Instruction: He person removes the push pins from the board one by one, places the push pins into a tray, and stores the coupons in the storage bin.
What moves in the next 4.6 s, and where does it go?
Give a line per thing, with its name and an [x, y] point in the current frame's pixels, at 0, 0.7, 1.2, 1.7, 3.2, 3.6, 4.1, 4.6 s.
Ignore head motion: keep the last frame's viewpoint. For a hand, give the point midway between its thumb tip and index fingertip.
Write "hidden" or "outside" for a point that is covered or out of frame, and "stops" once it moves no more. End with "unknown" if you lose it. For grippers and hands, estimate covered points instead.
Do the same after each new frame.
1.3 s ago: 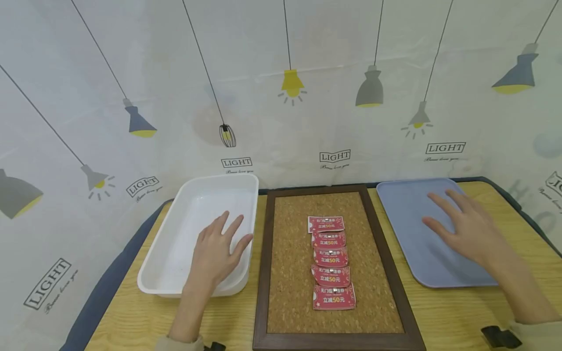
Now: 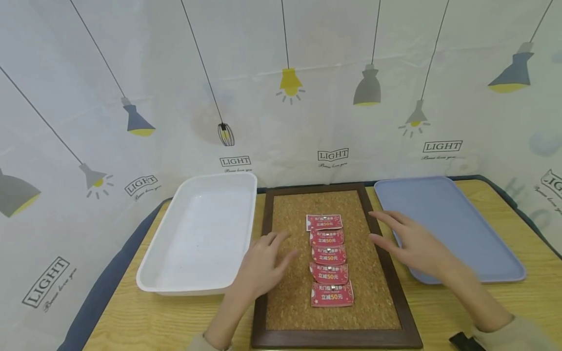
left hand: [295, 238] [309, 264] [313, 278] [314, 282] [314, 282] [313, 281] [313, 282] [308, 276]
right hand: [368, 222] [342, 245] [332, 265] [329, 281] [329, 282] [329, 282] [330, 280] [335, 268]

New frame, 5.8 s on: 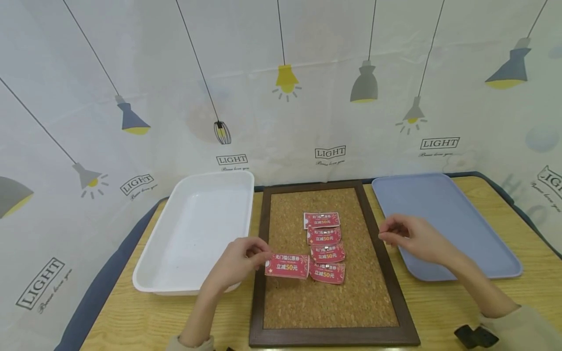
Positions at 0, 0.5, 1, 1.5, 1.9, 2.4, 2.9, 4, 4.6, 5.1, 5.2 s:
red coupon: [287, 266] [265, 247] [244, 234] [226, 230] [215, 231] [208, 233] [203, 233] stops
left hand: [273, 251] [253, 238] [231, 230] [213, 228] [204, 230] [196, 232] [192, 235] [189, 232] [203, 223] [228, 222] [232, 222]
right hand: [377, 233] [395, 222] [412, 218] [426, 216] [435, 217] [442, 219] [444, 222] [451, 218] [443, 213] [428, 209] [425, 209]

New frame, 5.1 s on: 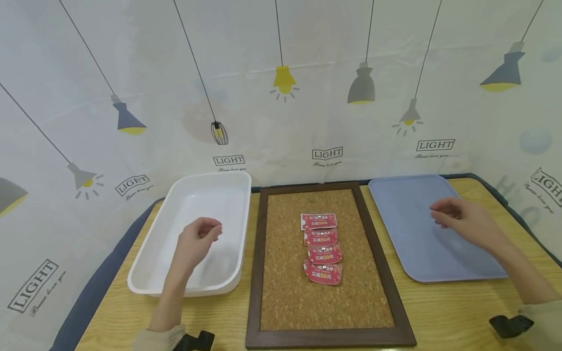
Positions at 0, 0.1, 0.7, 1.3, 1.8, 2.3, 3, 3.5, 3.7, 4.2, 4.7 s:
left hand: [224, 223] [229, 223] [259, 231] [286, 243] [300, 252] [306, 257] stops
right hand: [424, 210] [422, 210] [398, 214] [366, 223] [340, 237] [325, 252] [323, 261] stops

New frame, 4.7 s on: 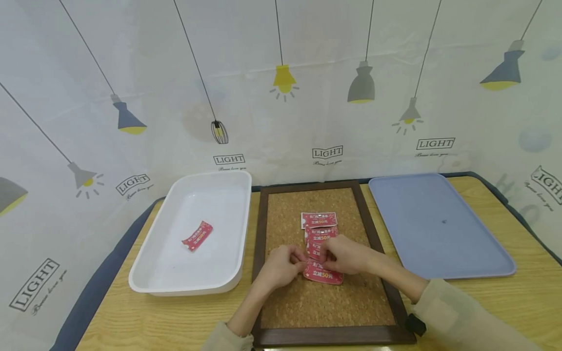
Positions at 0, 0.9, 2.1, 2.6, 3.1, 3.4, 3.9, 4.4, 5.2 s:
red coupon: [322, 273] [317, 270] [267, 239] [241, 229] [221, 230] [215, 231] [211, 233] [208, 237] [208, 240]
left hand: [306, 260] [300, 257] [253, 233] [228, 226] [210, 228] [204, 230] [200, 232] [197, 236] [195, 239]
right hand: [321, 260] [322, 251] [375, 217] [398, 212] [422, 209] [430, 210] [437, 215] [442, 215] [446, 217]

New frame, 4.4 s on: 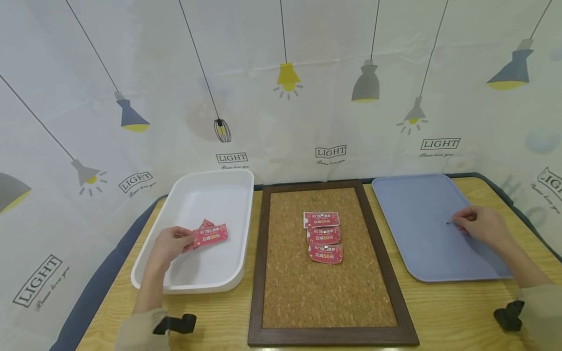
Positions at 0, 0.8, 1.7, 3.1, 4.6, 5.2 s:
left hand: [199, 234] [197, 237] [199, 229] [258, 226] [308, 244] [310, 246]
right hand: [446, 216] [450, 218] [455, 214] [394, 208] [327, 235] [326, 241]

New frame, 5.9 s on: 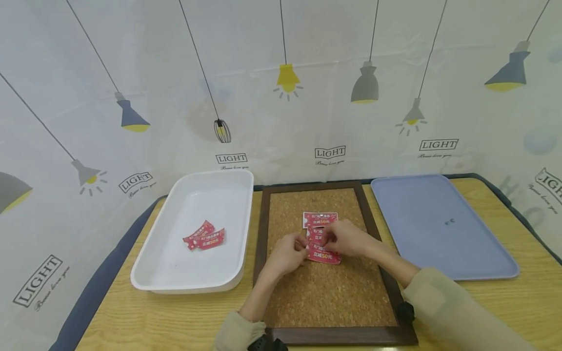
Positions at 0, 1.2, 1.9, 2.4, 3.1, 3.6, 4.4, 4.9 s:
red coupon: [323, 254] [323, 254] [317, 252] [305, 244] [272, 226] [244, 219] [209, 226] [196, 236]
left hand: [307, 246] [306, 248] [301, 246] [289, 238] [257, 226] [231, 221] [199, 230] [186, 239]
right hand: [323, 243] [323, 243] [330, 236] [347, 225] [376, 214] [401, 209] [431, 208] [442, 208]

